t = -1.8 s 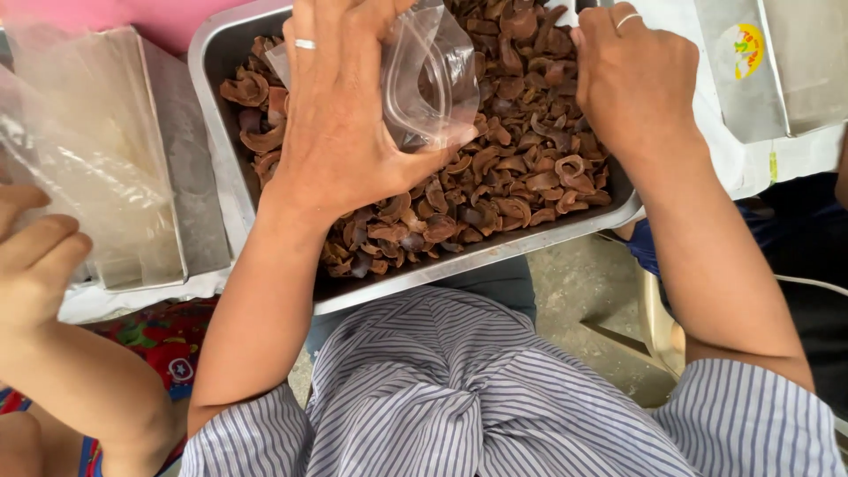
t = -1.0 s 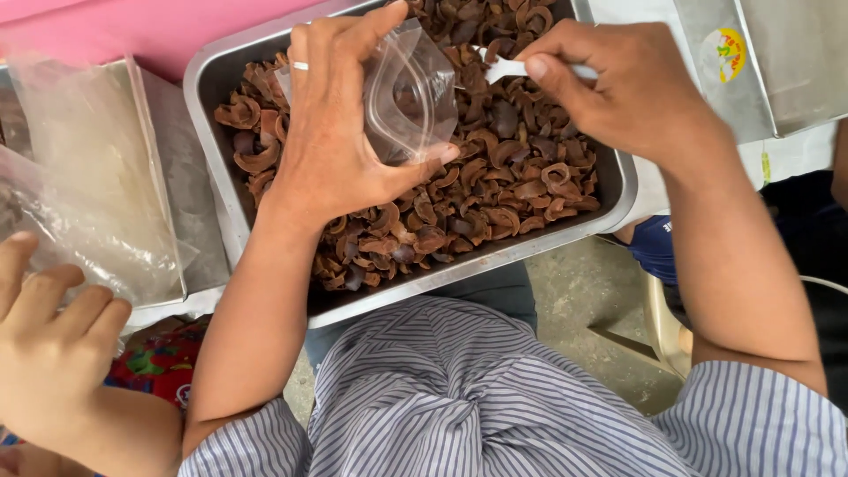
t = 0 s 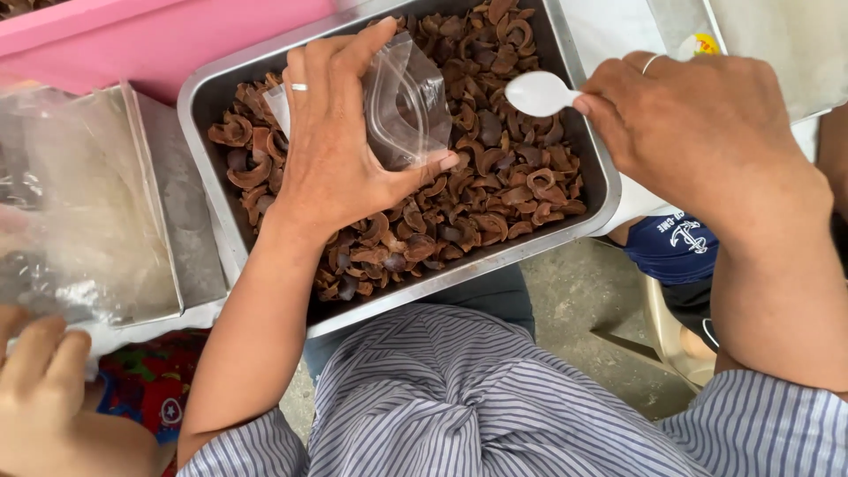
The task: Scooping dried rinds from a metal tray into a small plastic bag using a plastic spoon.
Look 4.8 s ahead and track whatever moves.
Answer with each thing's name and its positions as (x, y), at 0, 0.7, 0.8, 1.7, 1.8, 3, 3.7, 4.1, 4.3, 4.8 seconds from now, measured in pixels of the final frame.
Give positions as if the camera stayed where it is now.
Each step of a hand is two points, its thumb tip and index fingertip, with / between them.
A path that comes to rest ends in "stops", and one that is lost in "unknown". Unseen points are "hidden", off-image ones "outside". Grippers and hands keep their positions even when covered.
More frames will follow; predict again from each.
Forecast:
white plastic spoon: (556, 95) (452, 111) (459, 108) (574, 69) (586, 95) (466, 68) (580, 93) (506, 122) (500, 122) (530, 107)
right hand: (583, 99)/(610, 88) (463, 113)/(461, 112) (477, 109)/(472, 106) (598, 68)/(638, 78) (607, 83)/(655, 94) (488, 49)/(538, 36) (609, 90)/(654, 101) (518, 126)/(541, 135) (515, 118)/(520, 120) unknown

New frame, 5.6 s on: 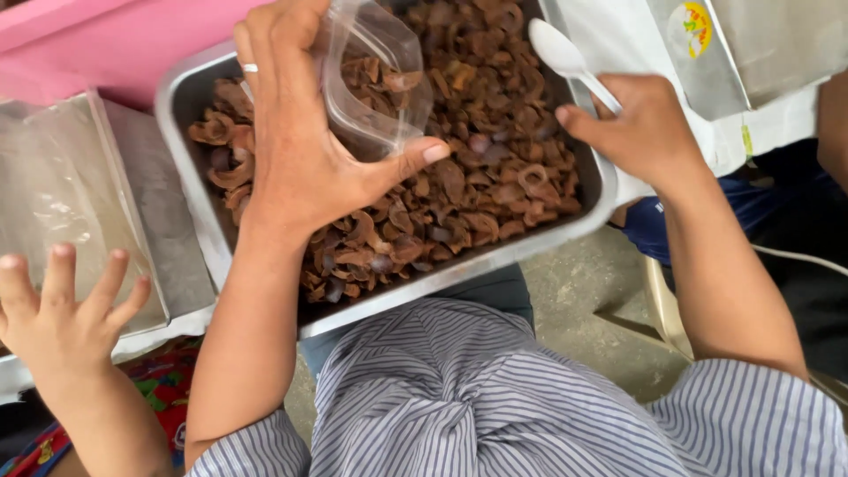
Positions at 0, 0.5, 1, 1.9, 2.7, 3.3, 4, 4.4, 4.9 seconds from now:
small clear plastic zip bag: (372, 80) (374, 100) (366, 97) (392, 105) (376, 99) (370, 98) (375, 95) (363, 89) (263, 89)
white plastic spoon: (572, 64) (543, 49) (493, 81) (421, 73) (488, 112) (482, 110) (429, 89) (379, 69) (521, 131)
left hand: (442, 149)/(333, 1) (438, 177)/(349, 21) (423, 167)/(346, 13) (446, 172)/(371, 19) (434, 168)/(357, 11) (429, 167)/(347, 13) (436, 163)/(353, 12) (430, 160)/(335, 7) (328, 140)/(193, 10)
right hand: (566, 111)/(584, 125) (569, 53)/(595, 47) (484, 77)/(493, 78) (462, 74)/(523, 73) (486, 112)/(497, 108) (484, 113)/(484, 106) unknown

